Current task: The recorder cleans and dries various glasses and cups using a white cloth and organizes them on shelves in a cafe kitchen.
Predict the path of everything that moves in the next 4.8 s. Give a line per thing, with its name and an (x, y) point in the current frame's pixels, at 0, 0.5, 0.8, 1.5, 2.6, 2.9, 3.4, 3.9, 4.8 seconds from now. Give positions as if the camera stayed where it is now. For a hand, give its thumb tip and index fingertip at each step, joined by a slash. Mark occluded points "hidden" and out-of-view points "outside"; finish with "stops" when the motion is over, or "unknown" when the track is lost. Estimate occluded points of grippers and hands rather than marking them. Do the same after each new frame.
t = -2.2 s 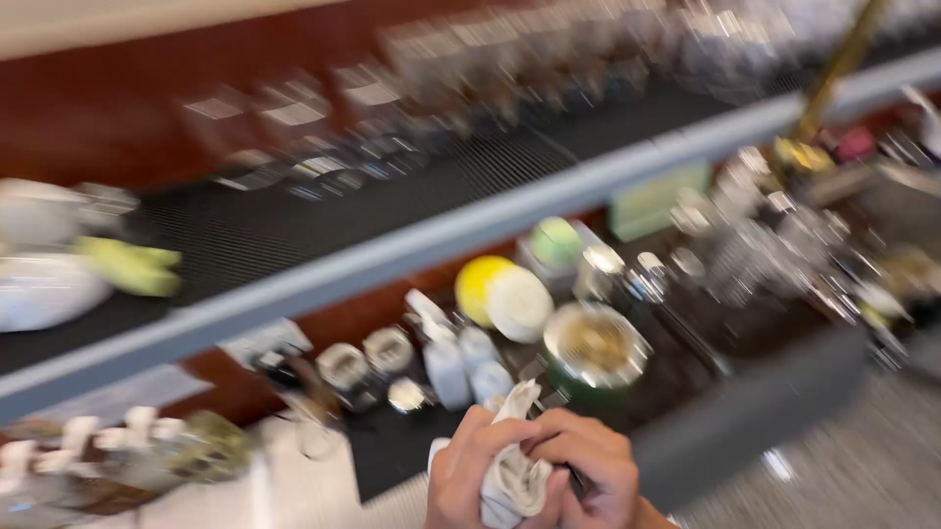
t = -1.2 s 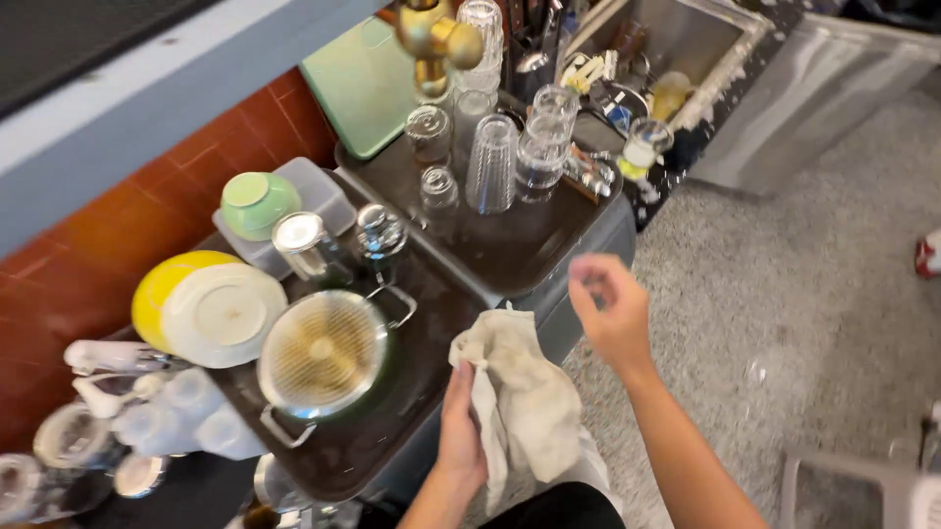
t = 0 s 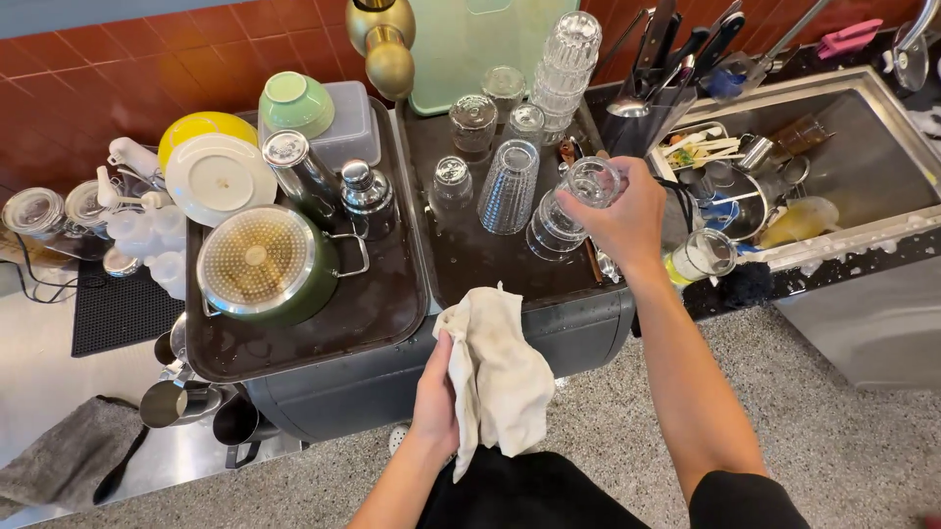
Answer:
white cloth: (496, 375) (497, 375) (495, 378) (501, 378) (396, 396) (295, 475) outside outside outside
clear drinking glass: (584, 191) (584, 196) (588, 181) (603, 177) (428, 349) (270, 461) outside outside (55, 447)
left hand: (444, 333)/(485, 319) (447, 336)/(490, 327) (448, 339)/(491, 330) (453, 341)/(497, 333) (439, 420)/(429, 390) (310, 471)/(298, 443) outside outside outside
right hand: (561, 196)/(603, 168) (563, 209)/(606, 184) (567, 192)/(613, 162) (577, 195)/(623, 164) (432, 357)/(428, 313) (258, 453)/(250, 426) outside outside (56, 427)/(43, 464)

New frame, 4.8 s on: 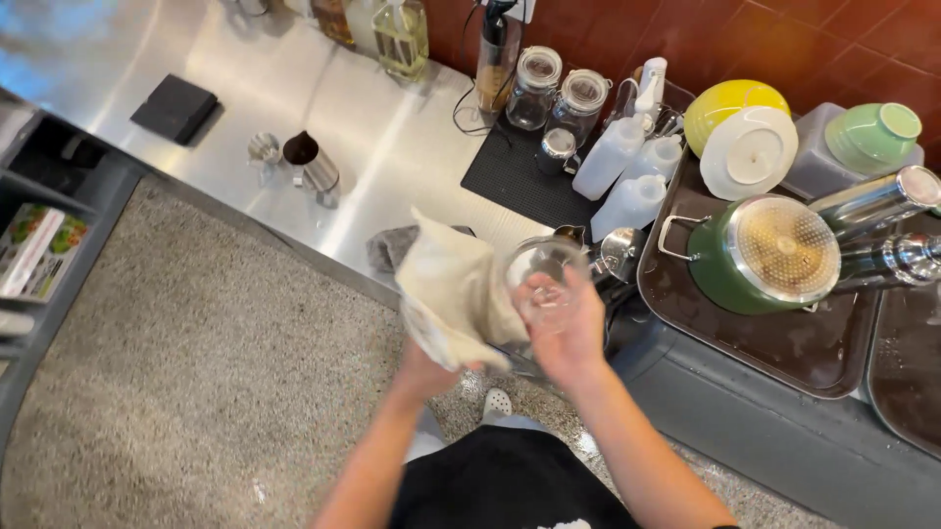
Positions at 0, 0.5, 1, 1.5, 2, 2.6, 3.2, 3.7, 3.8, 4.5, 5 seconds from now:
white cloth: (453, 294) (428, 263) (434, 262) (479, 376) outside outside (648, 496) (598, 525) (601, 528) (624, 498) (634, 521)
clear drinking glass: (547, 279) (462, 271) (436, 324) (524, 397) outside outside (662, 516) (624, 524) outside outside outside
left hand: (498, 355)/(473, 287) (446, 304)/(471, 276) (425, 247)/(450, 259) (486, 439)/(510, 371) outside outside (655, 470)/(656, 469) (619, 521)/(628, 511) (621, 521)/(629, 514) (624, 485)/(628, 485) outside
right hand: (566, 269)/(532, 285) (453, 299)/(484, 240) (447, 328)/(462, 272) (492, 426)/(546, 364) outside outside (679, 524)/(688, 511) (638, 528)/(644, 511) outside/(646, 514) outside/(654, 526) (614, 524)/(642, 516)

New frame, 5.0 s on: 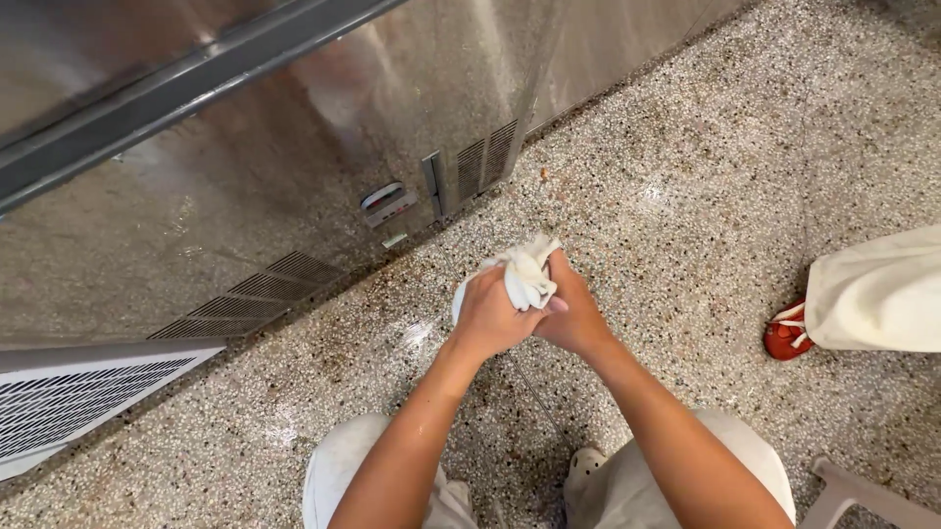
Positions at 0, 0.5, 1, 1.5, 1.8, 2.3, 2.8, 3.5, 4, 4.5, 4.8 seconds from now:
white cloth: (520, 275) (514, 289) (477, 287) (337, 457) hidden hidden hidden hidden hidden hidden hidden
clear drinking glass: (547, 287) (542, 299) (531, 317) (505, 492) hidden hidden hidden hidden hidden hidden hidden
left hand: (565, 306)/(540, 286) (564, 333)/(555, 302) (494, 290)/(482, 268) outside/(353, 461) unknown
right hand: (513, 314)/(528, 250) (524, 305)/(517, 252) (527, 360)/(491, 303) outside/(481, 332) unknown

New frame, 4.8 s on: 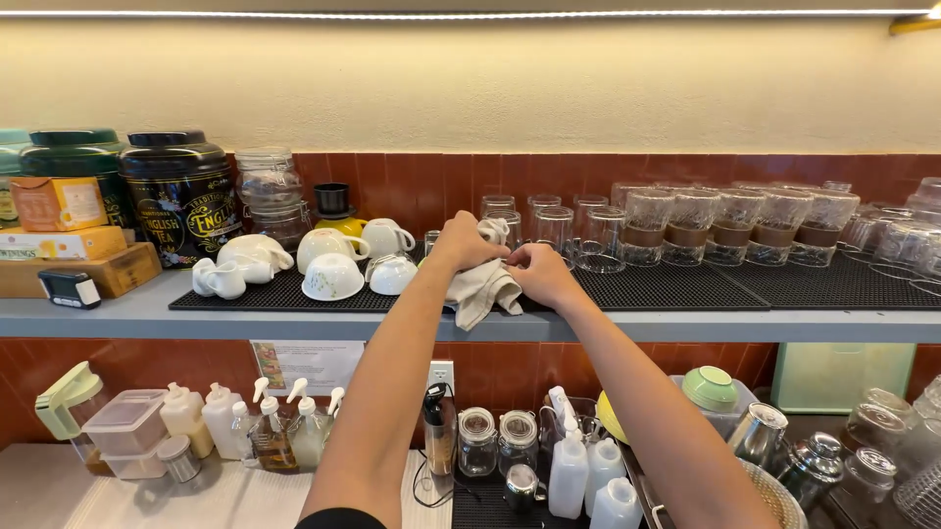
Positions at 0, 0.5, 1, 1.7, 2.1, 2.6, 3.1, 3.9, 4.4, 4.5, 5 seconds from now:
white cloth: (482, 287) (482, 288) (523, 251) outside outside outside outside outside outside outside outside
left hand: (506, 254)/(474, 236) (500, 260)/(472, 239) (534, 250)/(517, 210) outside outside outside outside outside outside outside outside
right hand: (503, 268)/(510, 265) (493, 276)/(505, 264) (542, 281)/(540, 275) outside outside outside outside outside outside outside outside

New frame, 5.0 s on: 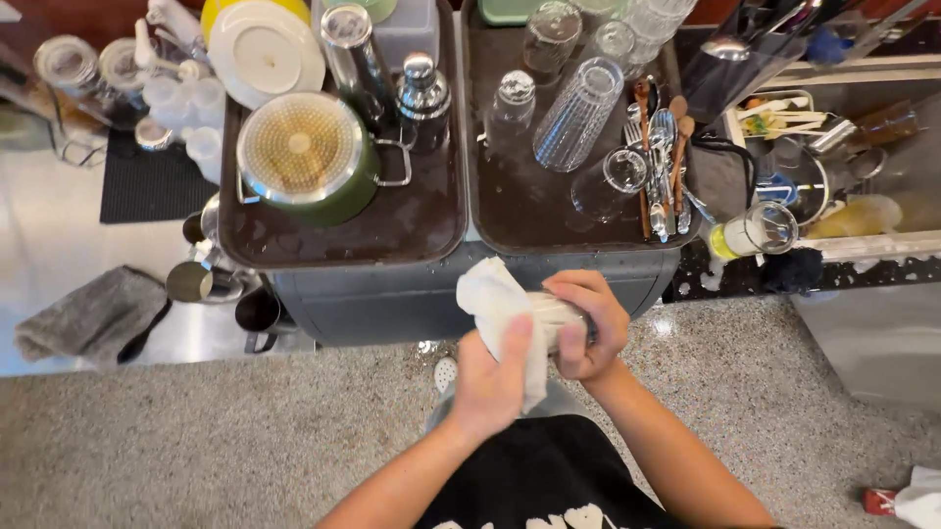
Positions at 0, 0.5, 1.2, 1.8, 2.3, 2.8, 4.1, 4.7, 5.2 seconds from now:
white cloth: (504, 312) (594, 425) outside outside outside outside outside outside (90, 482)
clear drinking glass: (559, 322) (559, 374) (441, 458) outside outside outside (39, 497) (89, 516) (153, 475)
left hand: (516, 320)/(537, 331) (580, 462)/(571, 452) outside outside outside outside outside outside/(114, 491) (104, 527)/(87, 481)
right hand: (567, 319)/(559, 284) (531, 362)/(535, 374) (458, 450)/(436, 474) outside outside outside outside outside (71, 508)/(113, 454)

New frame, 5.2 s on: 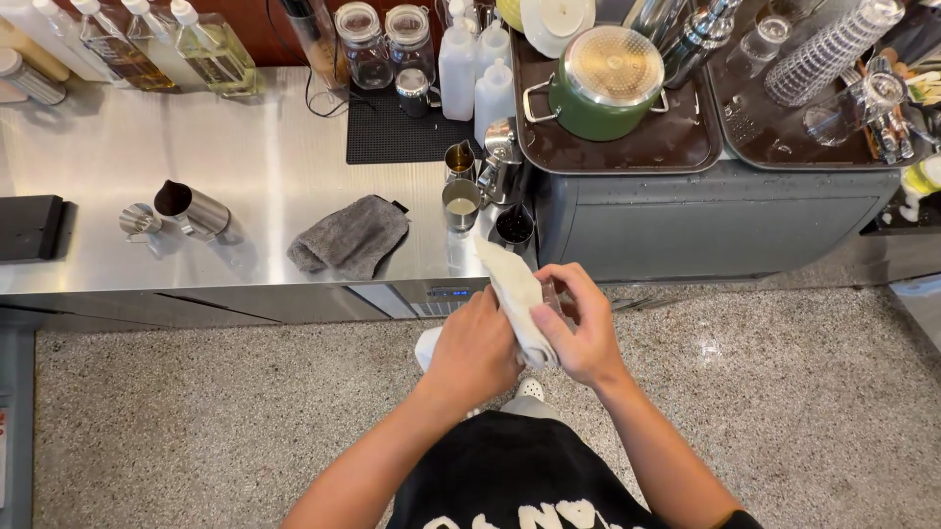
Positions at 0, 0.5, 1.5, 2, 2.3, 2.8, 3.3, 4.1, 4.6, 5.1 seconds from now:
white cloth: (513, 304) (495, 346) (364, 271) outside outside outside outside outside outside (608, 341)
clear drinking glass: (548, 309) (550, 321) (479, 253) outside outside outside outside outside outside hidden
left hand: (520, 345)/(518, 300) (518, 328)/(521, 305) (429, 323)/(374, 236) (463, 40)/outside outside outside outside outside outside (608, 315)/(610, 294)
right hand: (534, 307)/(537, 279) (576, 309)/(559, 281) (541, 223)/(498, 219) (498, 71)/(474, 19) outside outside outside outside outside (633, 326)/(628, 318)

